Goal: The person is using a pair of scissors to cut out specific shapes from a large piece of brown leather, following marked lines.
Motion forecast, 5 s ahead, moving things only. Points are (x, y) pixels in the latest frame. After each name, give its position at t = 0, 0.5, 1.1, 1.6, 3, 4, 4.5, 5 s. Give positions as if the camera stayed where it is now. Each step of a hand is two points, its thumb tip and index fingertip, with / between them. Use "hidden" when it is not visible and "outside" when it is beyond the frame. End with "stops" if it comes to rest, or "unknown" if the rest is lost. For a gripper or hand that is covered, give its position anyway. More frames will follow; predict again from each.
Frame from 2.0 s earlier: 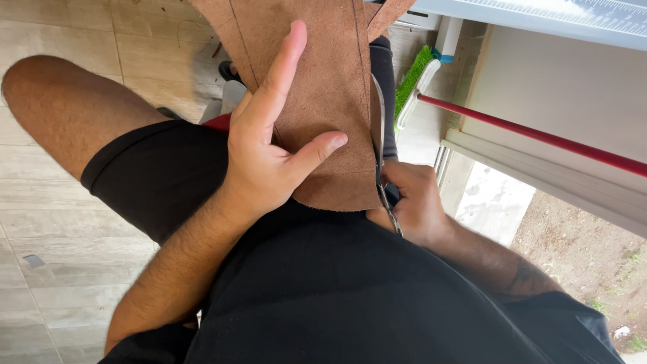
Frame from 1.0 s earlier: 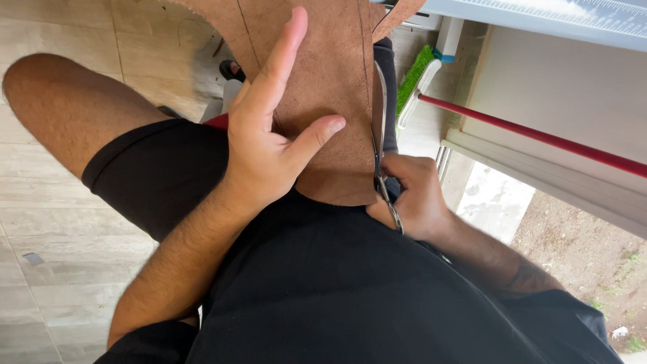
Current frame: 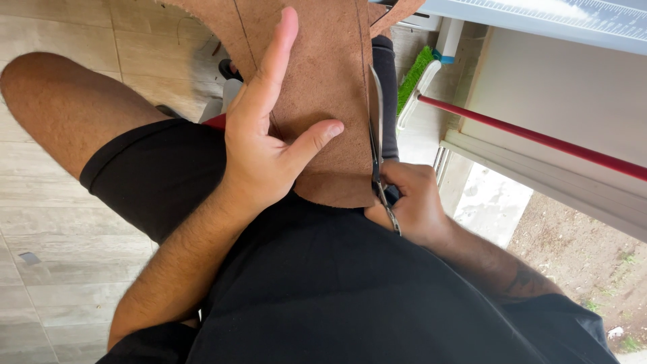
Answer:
large piece of brown leather: (319, 77) (324, 73) (324, 73) (307, 52) (310, 60) (315, 60) (300, 53) (299, 52)
metal scissors: (376, 169) (379, 159) (377, 161) (371, 160) (371, 159) (370, 150) (364, 152) (361, 143)
left hand: (344, 117)/(283, 24) (348, 125)/(291, 36) (346, 128)/(292, 40) (330, 85)/outside (334, 106)/(276, 26) (334, 114)/(283, 36) (325, 104)/(261, 8) (322, 99)/(257, 13)
right hand: (372, 193)/(393, 198) (376, 180)/(392, 183) (381, 190)/(390, 191) (376, 191)/(385, 189) (362, 183)/(382, 189) (367, 181)/(382, 179) (360, 178)/(377, 181) (345, 169)/(376, 174)

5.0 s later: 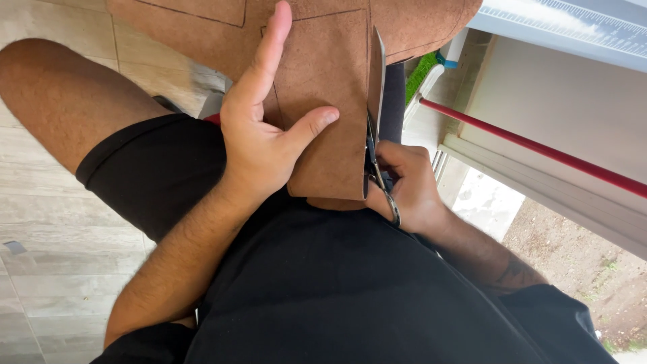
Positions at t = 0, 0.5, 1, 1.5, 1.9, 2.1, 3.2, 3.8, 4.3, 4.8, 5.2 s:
large piece of brown leather: (318, 57) (320, 60) (315, 57) (326, 65) (327, 66) (327, 64) (328, 67) (333, 70) (333, 64) outside outside
metal scissors: (372, 150) (372, 152) (371, 150) (371, 136) (372, 143) (370, 142) (371, 136) (375, 124) (372, 125) (362, 90) (353, 106)
left hand: (338, 104)/(278, 14) (338, 107)/(278, 16) (333, 107)/(271, 11) (341, 121)/(285, 32) (342, 122)/(285, 32) (342, 122)/(286, 31) (340, 132)/(288, 43) (341, 140)/(293, 52) (338, 140)/(293, 51) (295, 81)/(275, 6) (272, 101)/(253, 14)
right hand: (355, 176)/(385, 181) (353, 176)/(376, 184) (367, 184)/(378, 185) (353, 170)/(376, 174) (360, 171)/(374, 178) (357, 171)/(372, 178) (356, 162)/(366, 172) (353, 149)/(377, 160) (353, 153)/(371, 164) (335, 132)/(349, 136) (339, 149)/(335, 142)

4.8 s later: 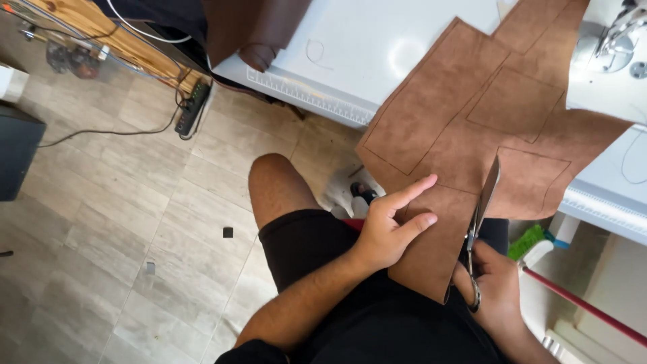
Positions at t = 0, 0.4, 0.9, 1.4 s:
large piece of brown leather: (477, 136) (478, 135) (464, 142) (459, 143)
metal scissors: (472, 235) (462, 244) (451, 246) (444, 250)
left hand: (434, 215)/(434, 177) (417, 221)/(421, 178) (403, 219)/(411, 181) (399, 220)/(405, 182)
right hand: (445, 257)/(454, 265) (444, 271)/(441, 266) (437, 273)/(435, 266) (429, 276)/(426, 272)

